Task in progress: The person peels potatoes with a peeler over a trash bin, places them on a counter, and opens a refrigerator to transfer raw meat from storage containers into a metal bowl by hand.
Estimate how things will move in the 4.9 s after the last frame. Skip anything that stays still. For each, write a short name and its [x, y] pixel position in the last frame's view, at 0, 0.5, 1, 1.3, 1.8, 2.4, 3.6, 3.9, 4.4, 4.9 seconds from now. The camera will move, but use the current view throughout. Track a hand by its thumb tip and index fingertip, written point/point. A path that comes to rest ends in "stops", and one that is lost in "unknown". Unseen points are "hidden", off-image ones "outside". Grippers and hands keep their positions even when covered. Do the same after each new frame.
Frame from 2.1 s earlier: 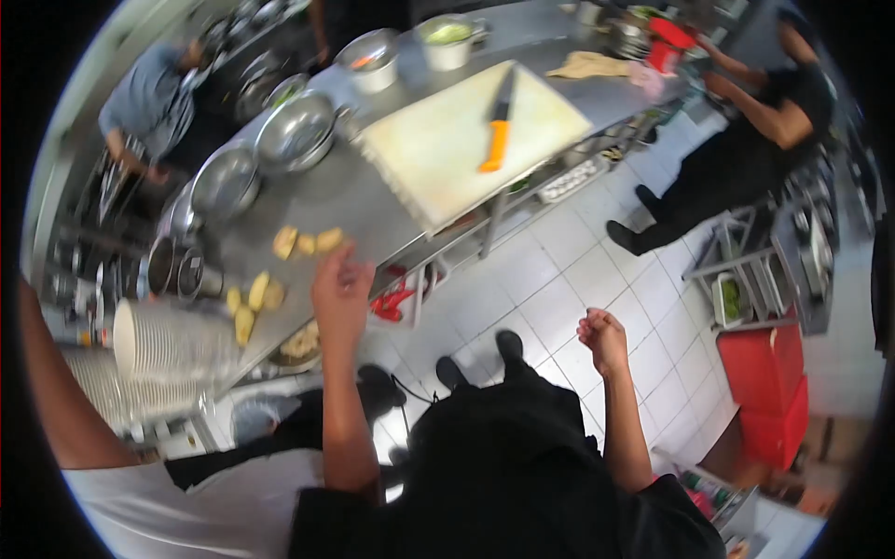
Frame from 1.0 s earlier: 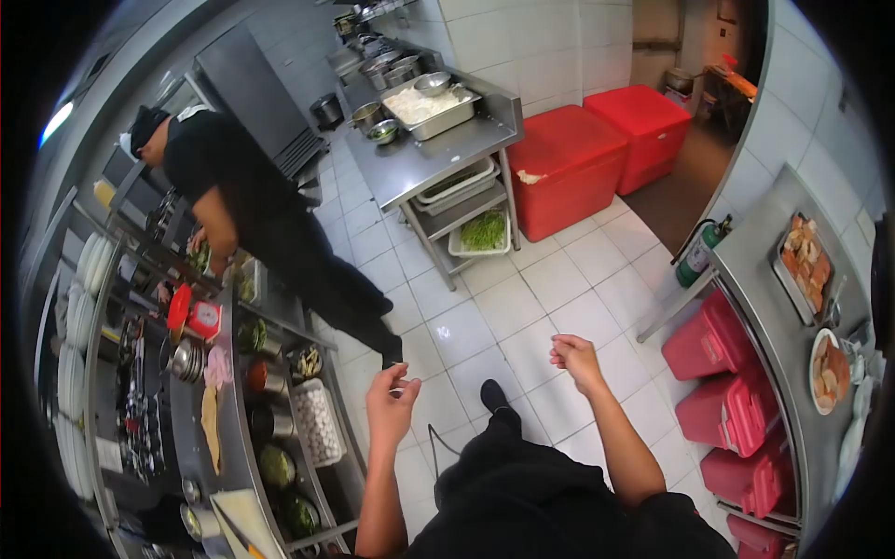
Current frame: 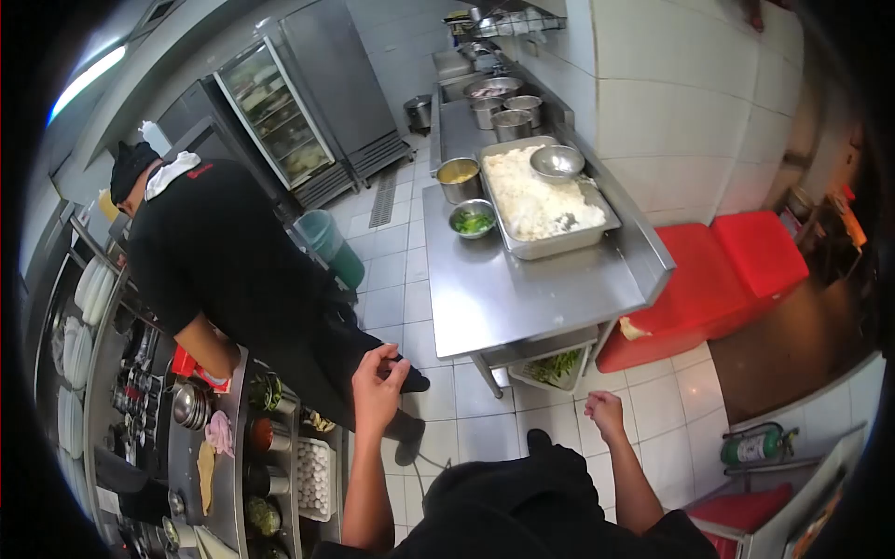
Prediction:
left hand: [405, 365]/[396, 350] [393, 285]/[388, 277] [340, 259]/[338, 257] [327, 274]/[325, 273] [346, 295]/[346, 297] [298, 283]/[299, 287] [139, 282]/[144, 284] [149, 382]/[156, 392] [206, 429]/[192, 437] [237, 330]/[235, 345]
right hand: [591, 398]/[587, 395] [558, 338]/[557, 336] [562, 365]/[563, 363] [563, 332]/[562, 331] [505, 301]/[509, 302] [446, 248]/[449, 250] [331, 182]/[332, 183] [312, 196]/[313, 197] [295, 211]/[296, 213] [281, 220]/[283, 222]

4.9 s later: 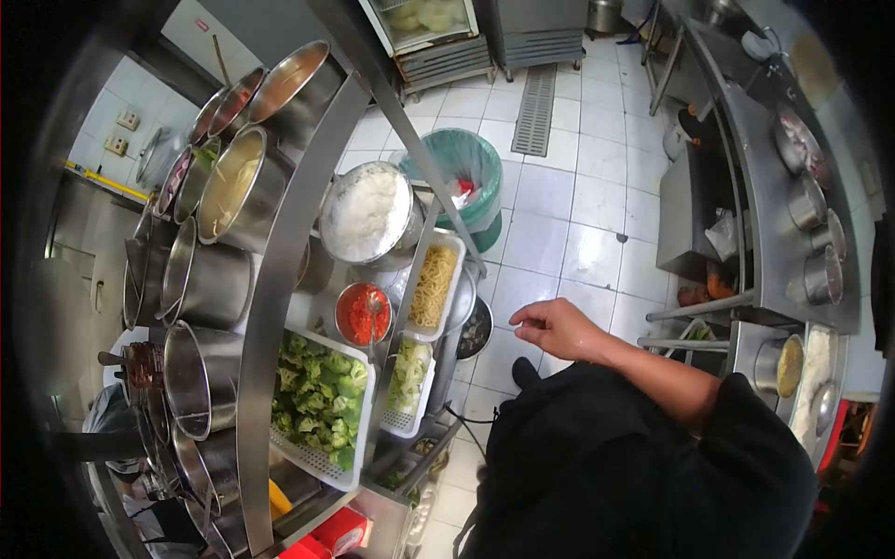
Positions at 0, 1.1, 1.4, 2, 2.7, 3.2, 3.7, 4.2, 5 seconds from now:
steel mixing bowl: hidden hidden hidden [497, 71] outside outside outside hidden hidden
solid grey refrigerator door: [540, 15] [540, 15] [540, 15] [540, 15] [540, 15] outside outside outside outside
left hand: [360, 467]/[353, 474] [445, 327]/[434, 336] [501, 280]/[489, 292] [505, 89]/[503, 91] [564, 2]/[560, 3] outside outside outside outside
right hand: [519, 332]/[516, 323] [558, 210]/[549, 208] [573, 141]/[564, 143] [600, 25]/[596, 27] outside outside outside outside outside

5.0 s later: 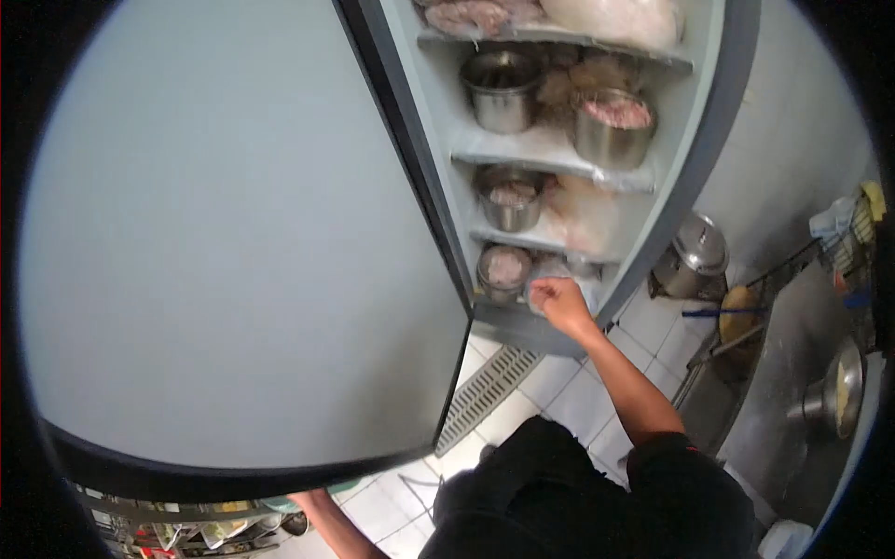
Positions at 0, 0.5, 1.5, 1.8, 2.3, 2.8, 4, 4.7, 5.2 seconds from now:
steel mixing bowl: hidden [273, 519] [418, 467] [431, 417] [425, 387] [428, 374] [438, 344] [438, 348] [441, 339]
shallow steel bowl of pale meat: [510, 189] [510, 189] [508, 194] [510, 192] [510, 193] hidden [584, 198] stops
left hand: [271, 456]/[276, 441] [295, 521]/[298, 512] [418, 506]/[414, 511] [427, 460]/[421, 463] [425, 429]/[419, 434] [427, 416]/[420, 416] [428, 385]/[421, 388] [427, 391]/[420, 393] [430, 382]/[423, 382]
right hand: [532, 291]/[531, 286] [530, 201]/[525, 197] [534, 188]/[537, 190] [534, 182]/[540, 190] [536, 182]/[540, 187] [563, 161]/[556, 161] [576, 213]/[575, 218] [501, 200]/[501, 177] [494, 196]/[496, 180]

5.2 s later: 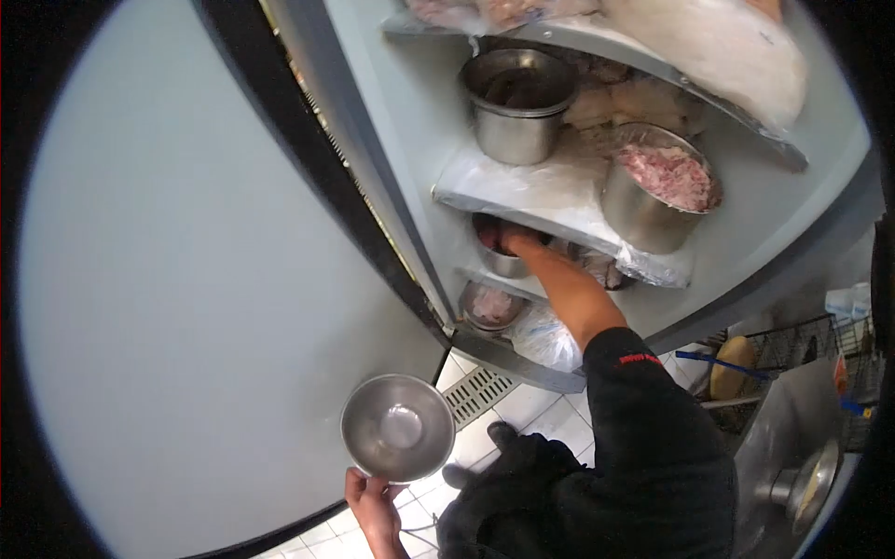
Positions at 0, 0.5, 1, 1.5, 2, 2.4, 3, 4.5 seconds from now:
steel mixing bowl: [399, 428] [444, 386] [500, 318] [503, 328] [502, 331] [565, 358] [734, 387] [476, 346]
handful of red raw meat: hidden hidden [521, 237] [497, 334] [494, 335] [549, 349] hidden [470, 356]
left hand: [383, 474]/[374, 474] [422, 422]/[417, 419] [484, 342]/[481, 337] [481, 357]/[478, 351] [486, 361]/[477, 358] [537, 384]/[534, 379] [693, 412]/[707, 397] [459, 375]/[453, 374]
right hand: [489, 230]/[495, 208] [511, 205]/[518, 190] [522, 226]/[516, 227] [516, 284]/[509, 274] [509, 255]/[513, 236] [545, 369]/[560, 334] [698, 387]/[711, 376] [504, 216]/[511, 203]

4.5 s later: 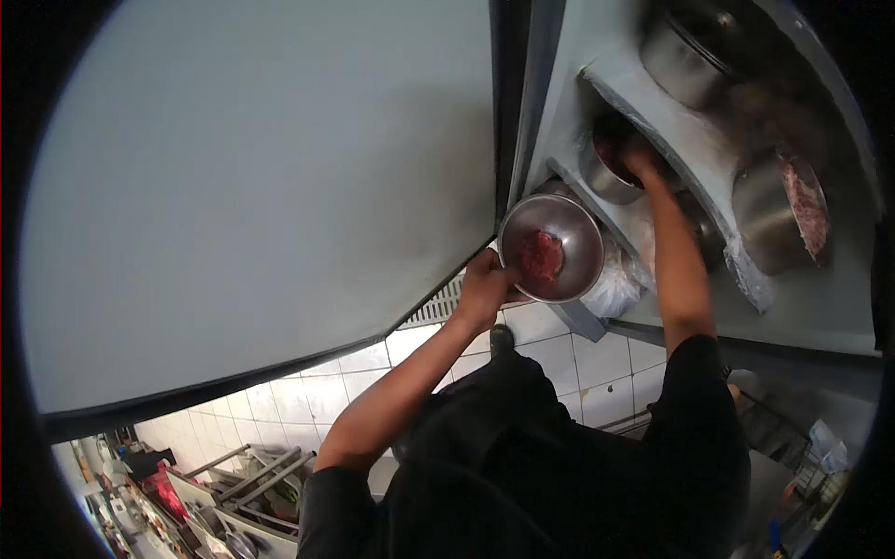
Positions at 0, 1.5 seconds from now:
steel mixing bowl: [551, 249] [350, 452]
handful of red raw meat: [540, 256] [345, 452]
left hand: [519, 271]/[512, 266] [336, 454]/[330, 447]
right hand: [621, 138]/[632, 130] [335, 437]/[326, 423]

